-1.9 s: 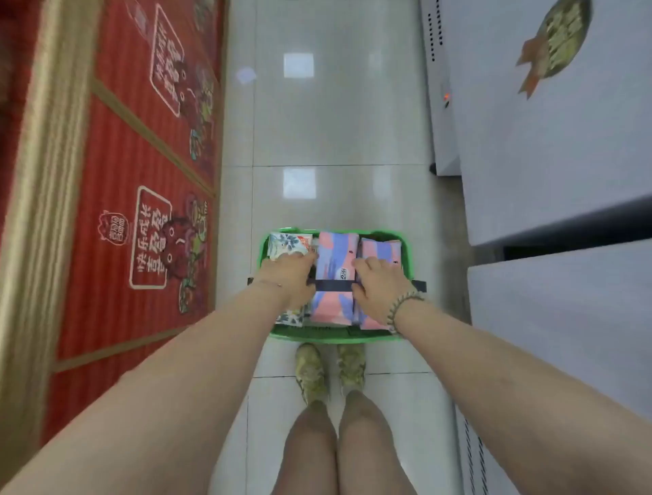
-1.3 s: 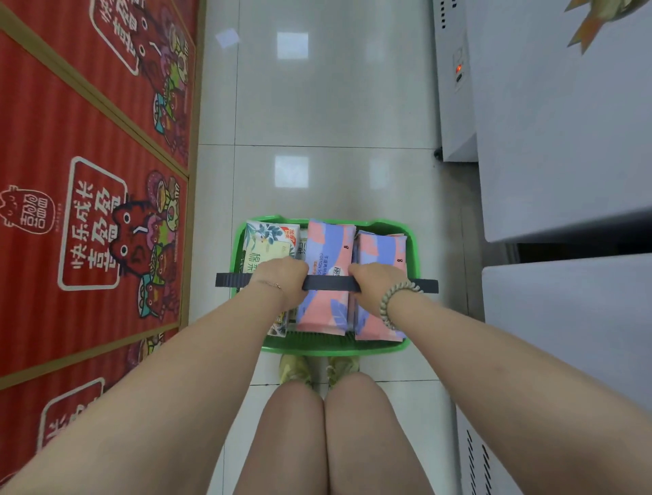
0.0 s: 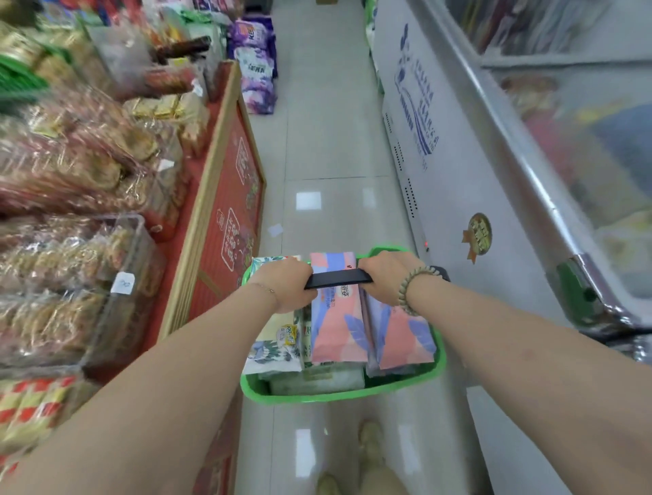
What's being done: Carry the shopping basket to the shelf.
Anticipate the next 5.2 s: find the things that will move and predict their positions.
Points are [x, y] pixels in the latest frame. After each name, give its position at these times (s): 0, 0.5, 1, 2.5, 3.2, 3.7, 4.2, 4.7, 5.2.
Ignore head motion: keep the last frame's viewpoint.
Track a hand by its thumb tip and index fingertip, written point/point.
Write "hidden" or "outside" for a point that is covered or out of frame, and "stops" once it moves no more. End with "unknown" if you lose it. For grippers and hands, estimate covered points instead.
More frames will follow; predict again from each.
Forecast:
green shopping basket: [343, 328] [342, 201] [321, 100] outside outside outside outside outside outside
left hand: [312, 284]/[301, 288] [303, 152]/[294, 157] [294, 59]/[286, 64] outside outside outside outside outside outside
right hand: [359, 275]/[364, 276] [353, 140]/[357, 147] [335, 47]/[338, 57] outside outside outside outside outside outside

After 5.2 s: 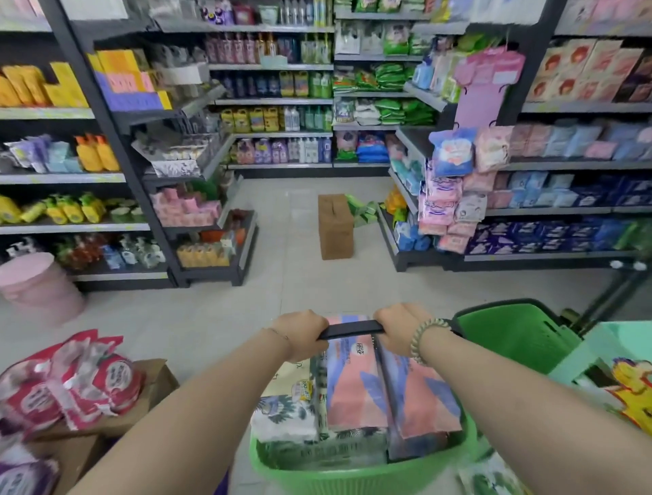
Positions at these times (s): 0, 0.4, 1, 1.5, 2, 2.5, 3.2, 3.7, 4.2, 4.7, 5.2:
green shopping basket: [362, 410] [342, 288] [316, 215] [331, 185] [347, 166] [360, 159] [388, 165] [391, 167] [391, 177] [391, 184] [381, 181]
left hand: [324, 337]/[316, 339] [313, 249]/[309, 252] [305, 187]/[303, 190] [322, 163]/[320, 166] [344, 154]/[342, 155] [365, 148]/[364, 150] [394, 158]/[393, 158] [402, 162]/[403, 162] [406, 174]/[406, 173] [404, 183]/[405, 183] [396, 183]/[399, 184]
right hand: [380, 327]/[381, 330] [353, 240]/[357, 242] [335, 184]/[337, 187] [348, 165]/[348, 165] [362, 156]/[365, 158] [377, 153]/[378, 155] [404, 162]/[405, 167] [404, 167]/[404, 172] [401, 179]/[400, 183] [393, 185]/[391, 190] [379, 181]/[377, 183]

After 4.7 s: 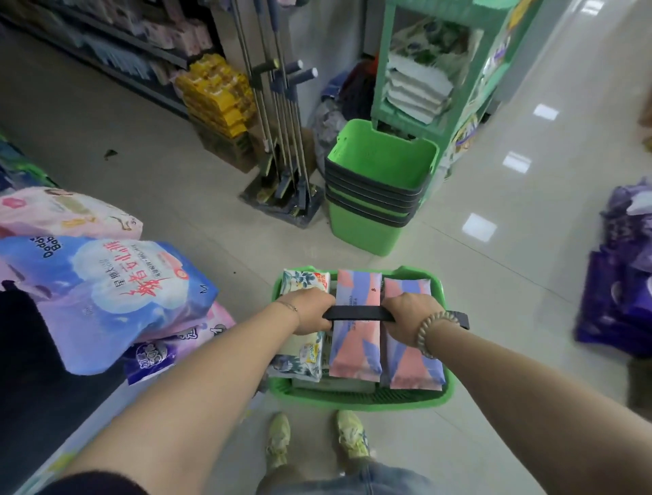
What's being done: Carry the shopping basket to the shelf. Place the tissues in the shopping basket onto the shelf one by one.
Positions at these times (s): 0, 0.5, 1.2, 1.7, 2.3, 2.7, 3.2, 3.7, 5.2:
green shopping basket: [361, 340] [360, 380] [361, 395] [331, 408] [278, 466] [291, 463] [306, 442] [305, 444] [310, 448]
left hand: [328, 321]/[326, 319] [342, 336]/[338, 331] [346, 360]/[346, 356] [327, 367]/[328, 362] [291, 410]/[291, 404] [291, 426]/[292, 421] [301, 424]/[303, 417] [304, 429]/[304, 423] [288, 458]/[284, 457]
right hand: [388, 311]/[390, 314] [404, 351]/[407, 355] [404, 393]/[404, 398] [379, 415]/[378, 419] [338, 459]/[337, 466] [336, 474]/[334, 478] [336, 458]/[337, 462] [337, 463]/[336, 465] [309, 467]/[308, 477]

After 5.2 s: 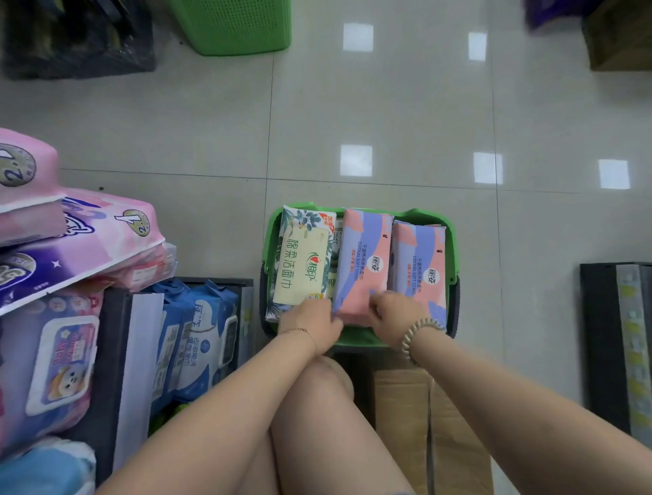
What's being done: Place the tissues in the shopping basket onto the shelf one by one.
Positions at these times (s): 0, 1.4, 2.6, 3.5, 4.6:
green shopping basket: [360, 279] [386, 330] stops
cream floral tissue pack: [304, 263] [301, 268] [237, 385] outside hidden
left hand: [336, 313]/[329, 317] [334, 282]/[267, 253] [328, 388]/[190, 321] unknown
right hand: [367, 303]/[373, 314] [289, 229]/[294, 199] [334, 388]/[295, 316] unknown

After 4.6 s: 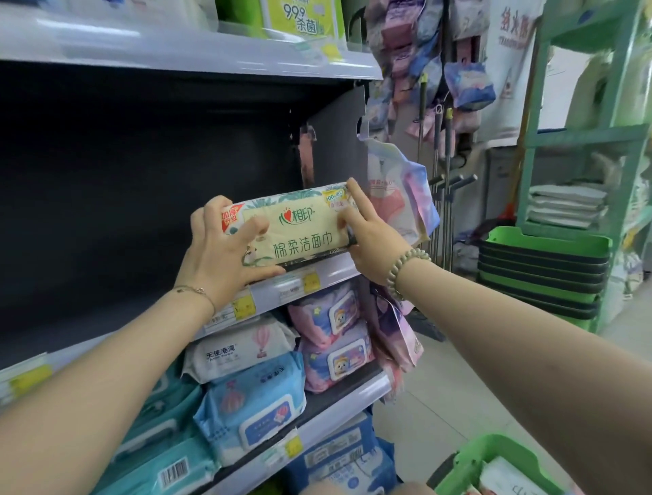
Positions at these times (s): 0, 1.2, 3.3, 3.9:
cream floral tissue pack: outside outside outside [482, 465]
left hand: [279, 265]/[262, 229] [409, 333]/[408, 308] [497, 494]/[473, 484] [492, 469]/[440, 436]
right hand: [362, 244]/[344, 225] [431, 325]/[437, 310] outside outside/[504, 472]

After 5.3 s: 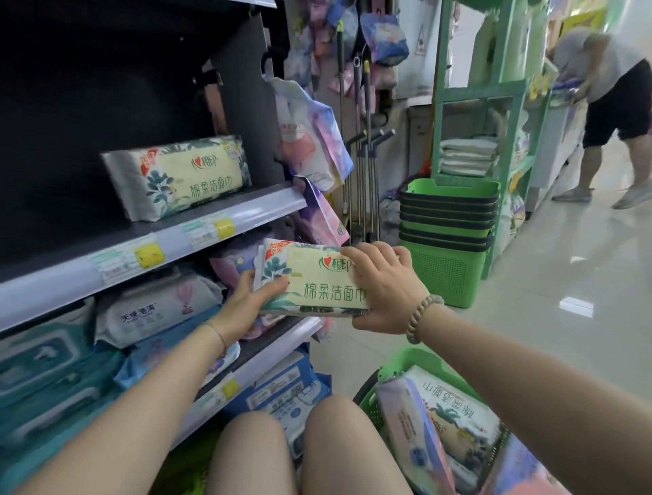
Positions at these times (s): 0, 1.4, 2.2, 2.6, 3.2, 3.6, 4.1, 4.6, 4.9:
cream floral tissue pack: [314, 279] [188, 172] [181, 180] [181, 180] [181, 180] hidden hidden hidden hidden
pink and blue tissue pack: [415, 439] [415, 439] [415, 439] [415, 439] [415, 439] [421, 410] [418, 414] stops
left hand: [289, 277]/[276, 274] [162, 193]/[154, 185] [233, 246]/[231, 233] [307, 293]/[307, 278] [388, 357]/[387, 343] [418, 391]/[416, 385] [417, 386]/[415, 382] [412, 378]/[410, 379] [408, 381]/[405, 381]
right hand: [348, 317]/[343, 249] [221, 199]/[220, 164] [284, 238]/[287, 223] [336, 276]/[341, 265] [413, 348]/[413, 334] [431, 391]/[431, 376] [441, 423]/[466, 399] [444, 436]/[468, 405] [442, 419]/[458, 393]

